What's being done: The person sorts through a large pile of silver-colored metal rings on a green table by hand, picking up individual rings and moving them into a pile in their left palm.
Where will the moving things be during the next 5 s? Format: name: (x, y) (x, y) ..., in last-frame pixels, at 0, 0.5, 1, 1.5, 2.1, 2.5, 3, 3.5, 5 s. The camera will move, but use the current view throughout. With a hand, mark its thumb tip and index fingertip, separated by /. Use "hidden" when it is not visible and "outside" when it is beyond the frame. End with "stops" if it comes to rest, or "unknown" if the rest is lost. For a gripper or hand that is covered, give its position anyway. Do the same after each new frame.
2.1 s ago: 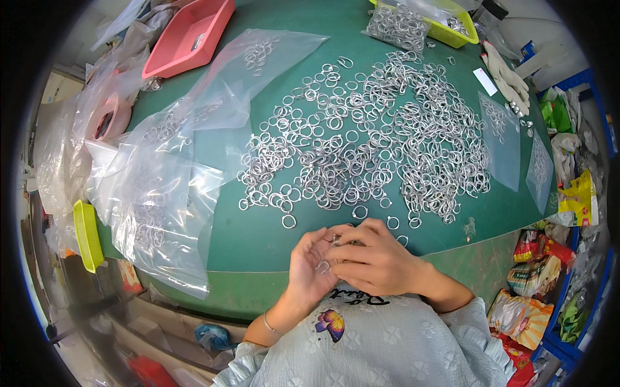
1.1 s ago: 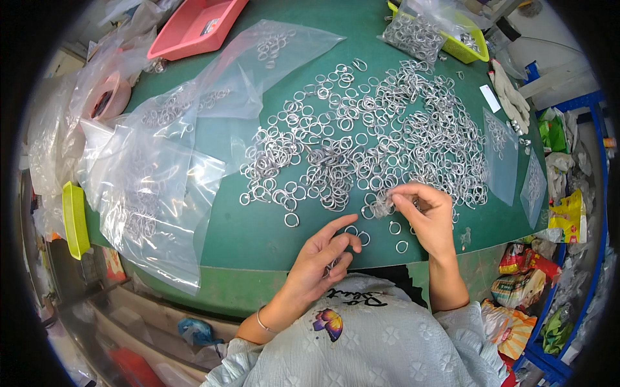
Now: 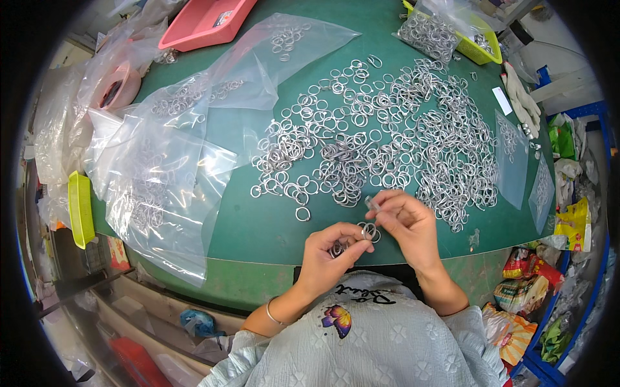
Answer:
left hand: (361, 238)/(361, 232) (328, 216)/(346, 230) (329, 212)/(351, 206) (330, 207)/(349, 203) (325, 210)/(349, 212) (333, 221)/(355, 227) (341, 232)/(349, 225) (330, 214)/(348, 216) (331, 213)/(360, 220)
right hand: (377, 219)/(379, 212) (358, 225)/(361, 210) (358, 230)/(354, 216) (362, 199)/(362, 191) (373, 192)/(375, 187) (352, 172)/(354, 160) (336, 154)/(329, 131) (368, 178)/(357, 167) (366, 187)/(368, 175)

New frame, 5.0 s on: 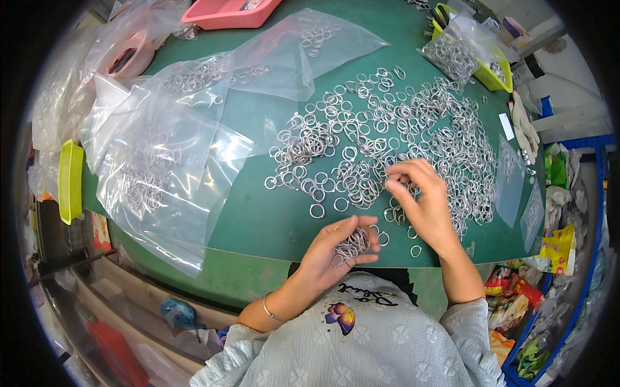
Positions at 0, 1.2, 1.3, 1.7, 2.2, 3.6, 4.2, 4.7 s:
left hand: (346, 213)/(372, 223) (343, 210)/(368, 212) (346, 216)/(365, 221) (357, 234)/(366, 232) (360, 233)/(369, 236) (366, 228)/(378, 236) (353, 212)/(375, 210) (355, 222)/(370, 217)
right hand: (383, 192)/(386, 180) (374, 226)/(371, 211) (373, 216)/(366, 198) (380, 192)/(384, 183) (419, 177)/(421, 173) (404, 183)/(408, 176) (394, 227)/(394, 222) (388, 170)/(391, 166)

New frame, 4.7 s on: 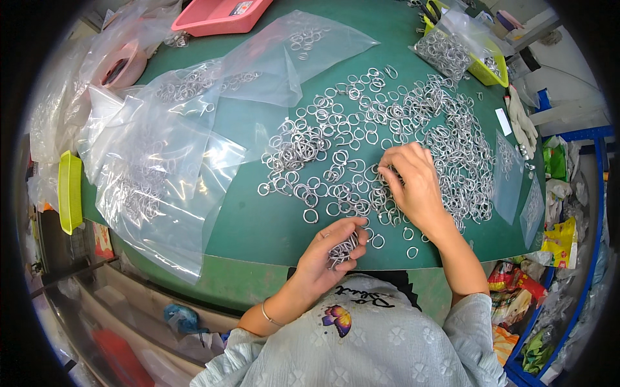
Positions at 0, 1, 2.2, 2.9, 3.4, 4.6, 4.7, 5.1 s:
bunch of silver metal rings: (342, 250) (338, 238) (338, 248) (334, 244) (334, 245) (329, 249) (329, 246) (338, 247)
left hand: (349, 225)/(364, 220) (328, 210)/(351, 204) (344, 233)/(356, 224) (339, 225)/(350, 203) (336, 225)/(347, 217) (335, 231)/(339, 222) (335, 230)/(340, 220) (335, 224)/(354, 211)
right hand: (381, 172)/(384, 167) (351, 175)/(348, 163) (370, 160)/(365, 145) (359, 189)/(358, 186) (360, 166)/(359, 157) (372, 153)/(371, 151) (375, 152)/(375, 151) (366, 190)/(361, 182)

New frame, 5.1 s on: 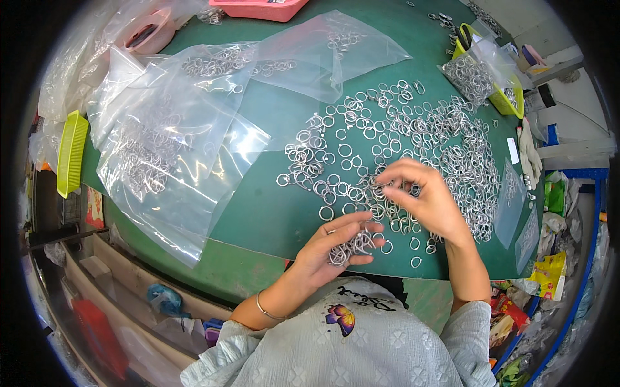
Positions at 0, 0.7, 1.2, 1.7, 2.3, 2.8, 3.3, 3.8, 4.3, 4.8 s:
bunch of silver metal rings: (350, 248) (348, 250) (349, 245) (349, 245) (356, 254) (353, 262) (342, 253) (344, 255) (290, 245) (272, 257)
left hand: (351, 225)/(369, 214) (357, 230)/(376, 219) (350, 219)/(372, 210) (350, 223)/(368, 215) (356, 232)/(375, 229) (357, 246)/(375, 246) (342, 228)/(358, 227) (337, 234)/(364, 226) (283, 221)/(291, 207) (260, 238)/(270, 222)
right hand: (385, 196)/(381, 187) (405, 178)/(403, 172) (405, 173)/(402, 169) (402, 184)/(398, 180) (332, 180)/(326, 156) (321, 187)/(316, 170) (359, 206)/(358, 196) (348, 200)/(339, 183) (384, 197)/(384, 192) (252, 190)/(236, 177)

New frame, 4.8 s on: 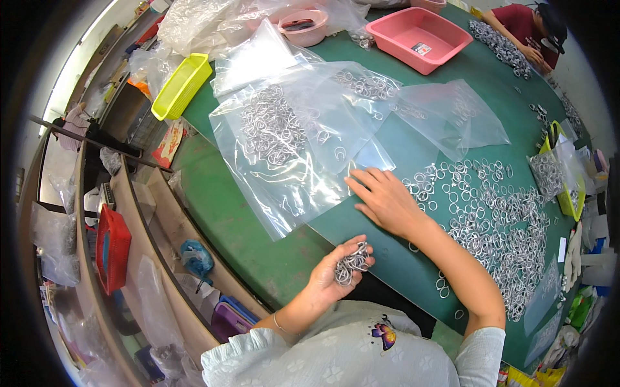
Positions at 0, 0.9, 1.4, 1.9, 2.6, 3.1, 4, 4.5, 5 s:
large clear plastic bag of rings: (286, 145) (292, 140) (310, 147) stops
left hand: (352, 243)/(362, 235) (298, 160)/(283, 148) (447, 290)/(474, 273) (428, 219)/(450, 213) (440, 262)/(457, 262) (440, 289)/(455, 285) (456, 297)/(462, 297) (458, 298)/(467, 300) (463, 294)/(466, 304)
right hand: (363, 202)/(356, 186) (410, 250)/(414, 235) (466, 303)/(501, 283) (455, 270)/(471, 251) (443, 292)/(470, 271) (501, 287)/(512, 281) (488, 294)/(494, 292) (480, 309)/(486, 302) (484, 311)/(490, 305)

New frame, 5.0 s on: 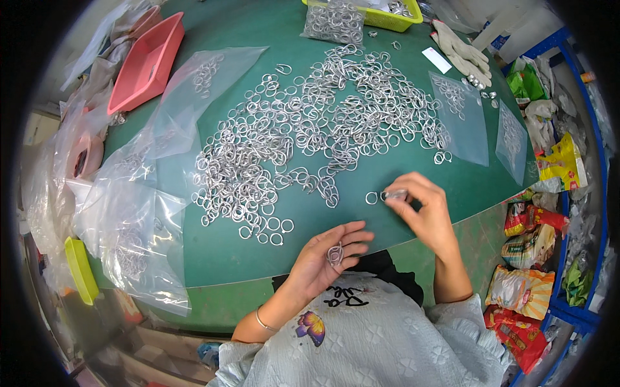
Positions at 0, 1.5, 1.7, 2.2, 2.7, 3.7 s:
bunch of silver metal rings: (335, 254) (322, 253) (325, 259) (315, 260) (309, 262) (301, 254)
left hand: (341, 219)/(362, 219) (318, 233)/(339, 228) (335, 238)/(348, 229) (321, 235)/(338, 223) (312, 231)/(332, 229) (296, 226)/(317, 231)
right hand: (389, 207)/(389, 196) (321, 201)/(318, 182) (330, 184)/(328, 169) (319, 192)/(324, 182) (310, 197)/(310, 182) (311, 221)/(307, 203)

